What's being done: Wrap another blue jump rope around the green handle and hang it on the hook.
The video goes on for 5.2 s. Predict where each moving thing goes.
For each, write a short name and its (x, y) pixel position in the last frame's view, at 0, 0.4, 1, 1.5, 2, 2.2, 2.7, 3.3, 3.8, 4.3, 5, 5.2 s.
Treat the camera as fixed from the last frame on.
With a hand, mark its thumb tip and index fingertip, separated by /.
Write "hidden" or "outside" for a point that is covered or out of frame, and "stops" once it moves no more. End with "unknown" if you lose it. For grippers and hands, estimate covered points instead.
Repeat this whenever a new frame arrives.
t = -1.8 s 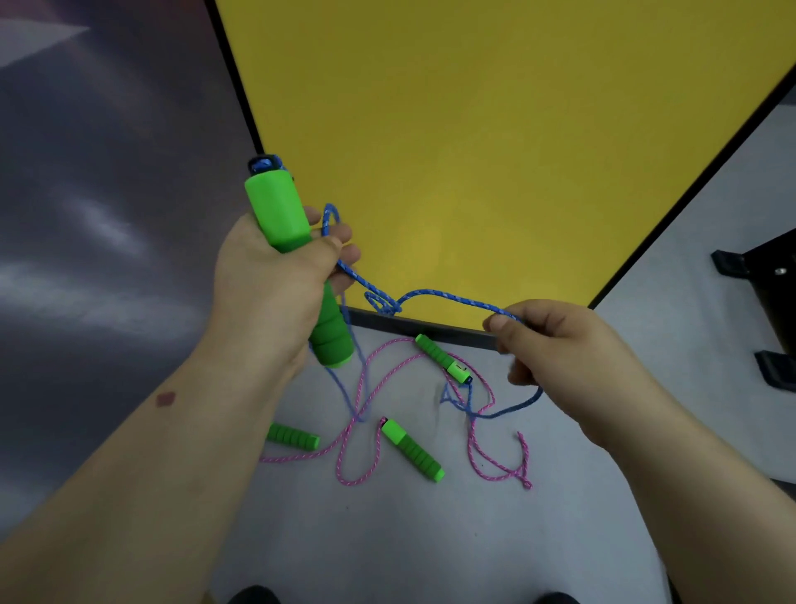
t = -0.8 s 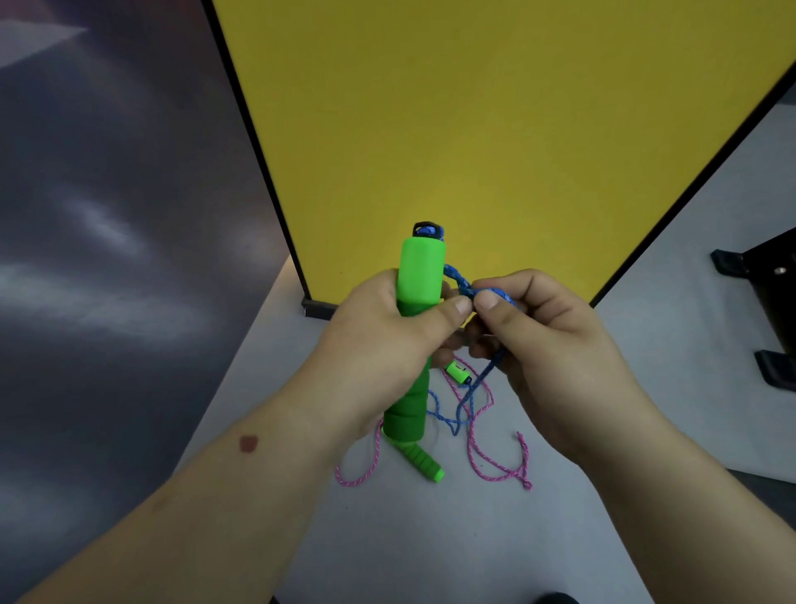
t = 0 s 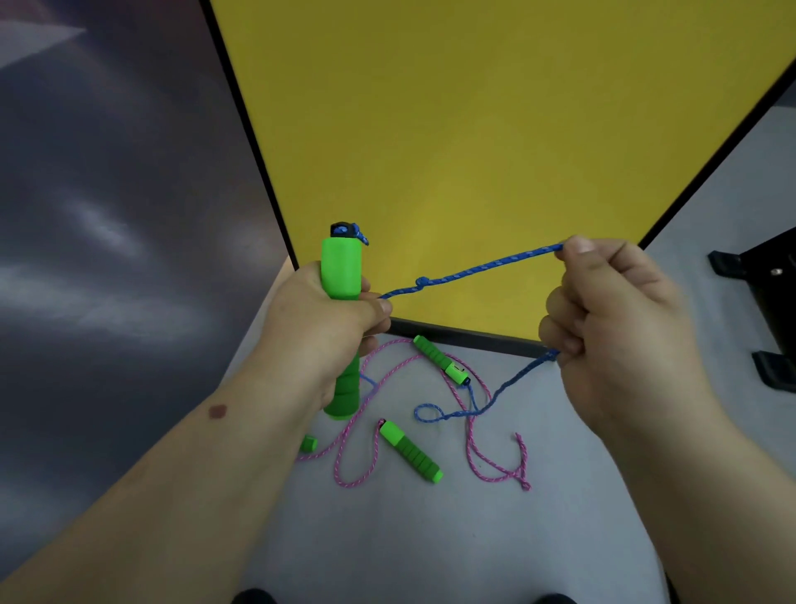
blue jump rope with green handles: (342, 299) (362, 287) (384, 282) (389, 283) (339, 254) (371, 269) (406, 291) (331, 255) (404, 287) (315, 236) (364, 259) (402, 291)
left hand: (385, 306)/(365, 284) (402, 286)/(390, 266) (438, 274)/(413, 237) (448, 279)/(422, 241) (394, 242)/(365, 212) (424, 257)/(395, 216) (459, 277)/(435, 231) (393, 243)/(363, 213) (461, 271)/(434, 221) (375, 218)/(338, 176) (426, 250)/(394, 200) (455, 277)/(432, 240)
right hand: (574, 246)/(574, 267) (493, 300)/(465, 287) (456, 317)/(449, 314) (454, 324)/(461, 317) (457, 339)/(457, 323) (461, 323)/(458, 313) (450, 324)/(449, 321) (451, 344)/(442, 351) (455, 321)/(448, 346) (453, 353)/(452, 368) (447, 340)/(445, 352) (457, 314)/(454, 335)

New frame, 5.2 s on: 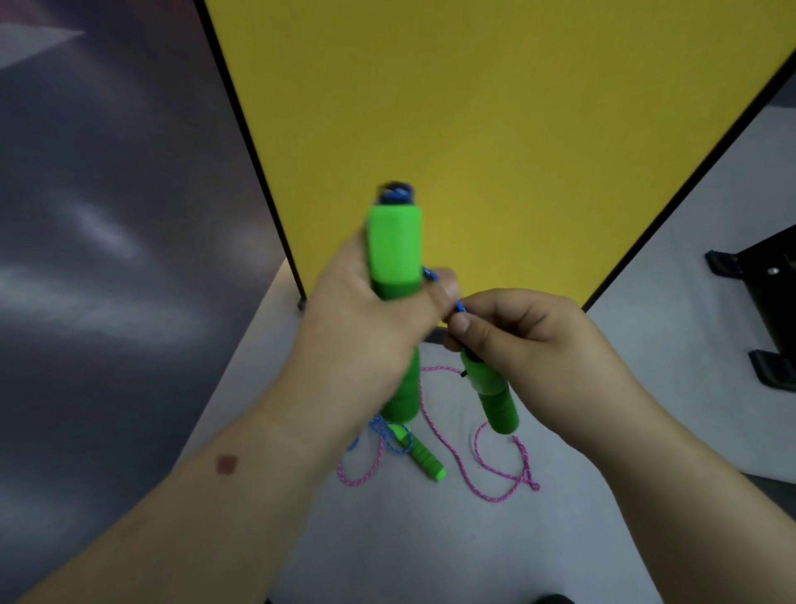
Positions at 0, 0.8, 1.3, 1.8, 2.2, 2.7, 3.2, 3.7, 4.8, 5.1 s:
blue jump rope with green handles: (397, 291) (443, 344) (460, 383) (442, 321) (422, 352) (454, 348) (434, 348) (472, 336) (491, 367) (454, 243)
left hand: (449, 277)/(426, 240) (481, 356)/(491, 323) (502, 406)/(513, 393) (476, 360)/(507, 350) (394, 387)/(397, 382) (443, 418)/(460, 394) (425, 396)/(409, 350) (428, 415)/(501, 347) (416, 399)/(481, 337) (431, 295)/(414, 241)
right hand: (452, 314)/(449, 335) (466, 304)/(453, 311) (484, 292)/(473, 300) (530, 251)/(466, 302) (445, 348)/(455, 368) (467, 325)/(493, 339) (458, 317)/(459, 341) (488, 330)/(498, 345) (526, 304)/(527, 289) (497, 290)/(481, 329)

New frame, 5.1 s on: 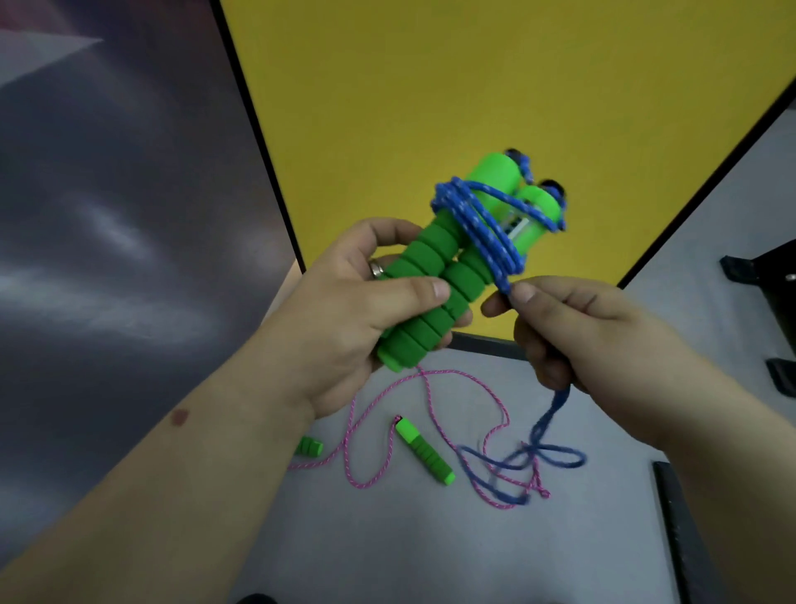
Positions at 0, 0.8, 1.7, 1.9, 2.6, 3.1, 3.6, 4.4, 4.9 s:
blue jump rope with green handles: (468, 247) (490, 409) (451, 331) (470, 389) (508, 334) (453, 262) (425, 272) (429, 268) (479, 385)
left hand: (445, 299)/(427, 245) (426, 414)/(473, 362) (421, 343)/(444, 303) (427, 376)/(463, 341) (433, 344)/(453, 284) (417, 273)/(402, 251) (392, 274)/(382, 255) (404, 286)/(401, 262) (435, 374)/(454, 329)
right hand: (510, 295)/(494, 334) (520, 325)/(518, 316) (492, 332)/(488, 336) (533, 298)/(520, 291) (514, 336)/(519, 348) (446, 391)/(474, 346) (497, 299)/(496, 340) (516, 367)/(437, 317) (526, 292)/(505, 306)

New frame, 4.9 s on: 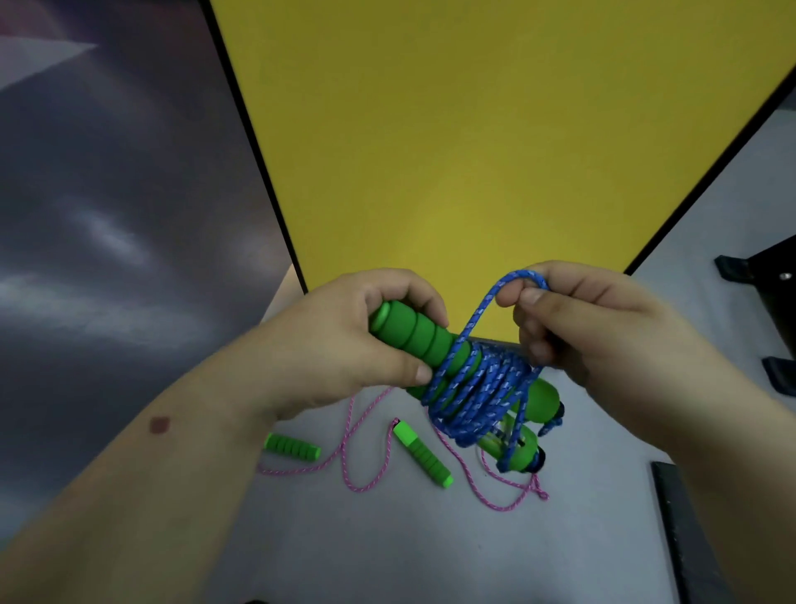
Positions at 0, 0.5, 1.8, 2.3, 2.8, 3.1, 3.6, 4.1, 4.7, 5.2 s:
blue jump rope with green handles: (473, 389) (470, 422) (416, 430) (449, 336) (437, 348) (417, 401) (403, 404) (411, 380) (464, 315) (459, 333)
left hand: (429, 378)/(447, 333) (432, 401)/(444, 338) (470, 352)/(474, 306) (467, 321)/(461, 311) (464, 308)/(468, 310) (461, 295)/(469, 295) (450, 289)/(452, 299) (377, 235)/(397, 241) (475, 358)/(498, 275) (474, 352)/(478, 307)
right hand: (519, 295)/(497, 309) (513, 326)/(485, 280) (471, 317)/(474, 315) (476, 314)/(481, 328) (473, 326)/(488, 312) (452, 347)/(453, 321) (455, 304)/(443, 309) (458, 317)/(435, 281) (487, 298)/(470, 304) (473, 318)/(478, 326)

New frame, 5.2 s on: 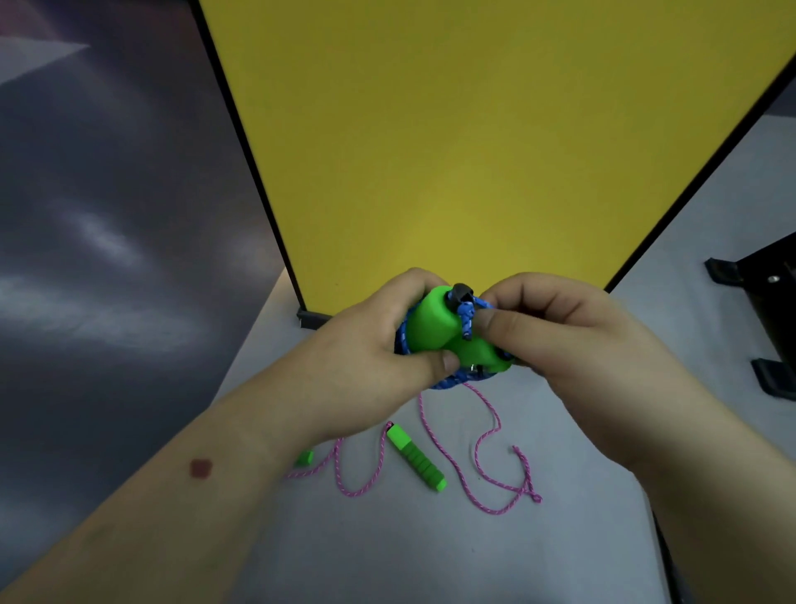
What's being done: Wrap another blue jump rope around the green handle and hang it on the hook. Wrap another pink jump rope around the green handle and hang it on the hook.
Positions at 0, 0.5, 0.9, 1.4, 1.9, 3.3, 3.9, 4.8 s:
blue jump rope with green handles: (448, 339) (447, 370) (447, 408) (438, 341) outside hidden hidden hidden
left hand: (463, 357)/(467, 313) (466, 351)/(477, 313) (438, 354)/(463, 349) (435, 267)/(447, 251) unknown
right hand: (462, 324)/(466, 332) (494, 331)/(474, 336) (484, 335)/(479, 321) (466, 311)/(467, 250) unknown

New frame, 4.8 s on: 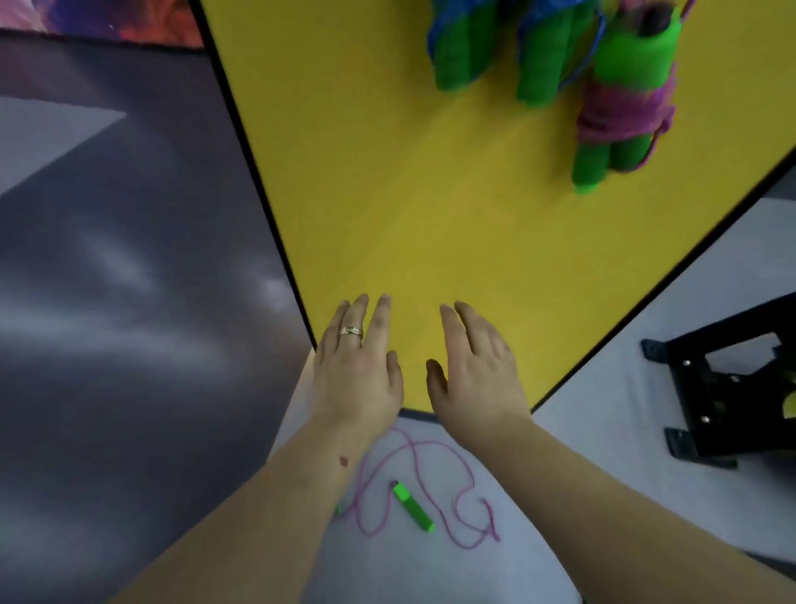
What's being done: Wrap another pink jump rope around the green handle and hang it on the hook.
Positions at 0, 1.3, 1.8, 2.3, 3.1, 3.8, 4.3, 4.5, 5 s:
pink jump rope with green handles: (410, 504) (393, 489) (395, 486) (420, 505) (429, 509) (413, 494) (430, 501) (425, 500) (416, 493)
left hand: (389, 353)/(380, 296) (320, 514)/(325, 495) (376, 459)/(363, 427) (410, 478)/(443, 457) (447, 484)/(438, 446) (408, 436)/(398, 426) (414, 488)/(431, 449) (417, 483)/(414, 475) (403, 476)/(410, 457)
right hand: (432, 363)/(447, 307) (412, 534)/(408, 514) (415, 484)/(411, 471) (433, 494)/(432, 482) (430, 466)/(434, 468) (415, 500)/(429, 453) (454, 501)/(441, 474) (442, 483)/(451, 440) (430, 479)/(442, 493)

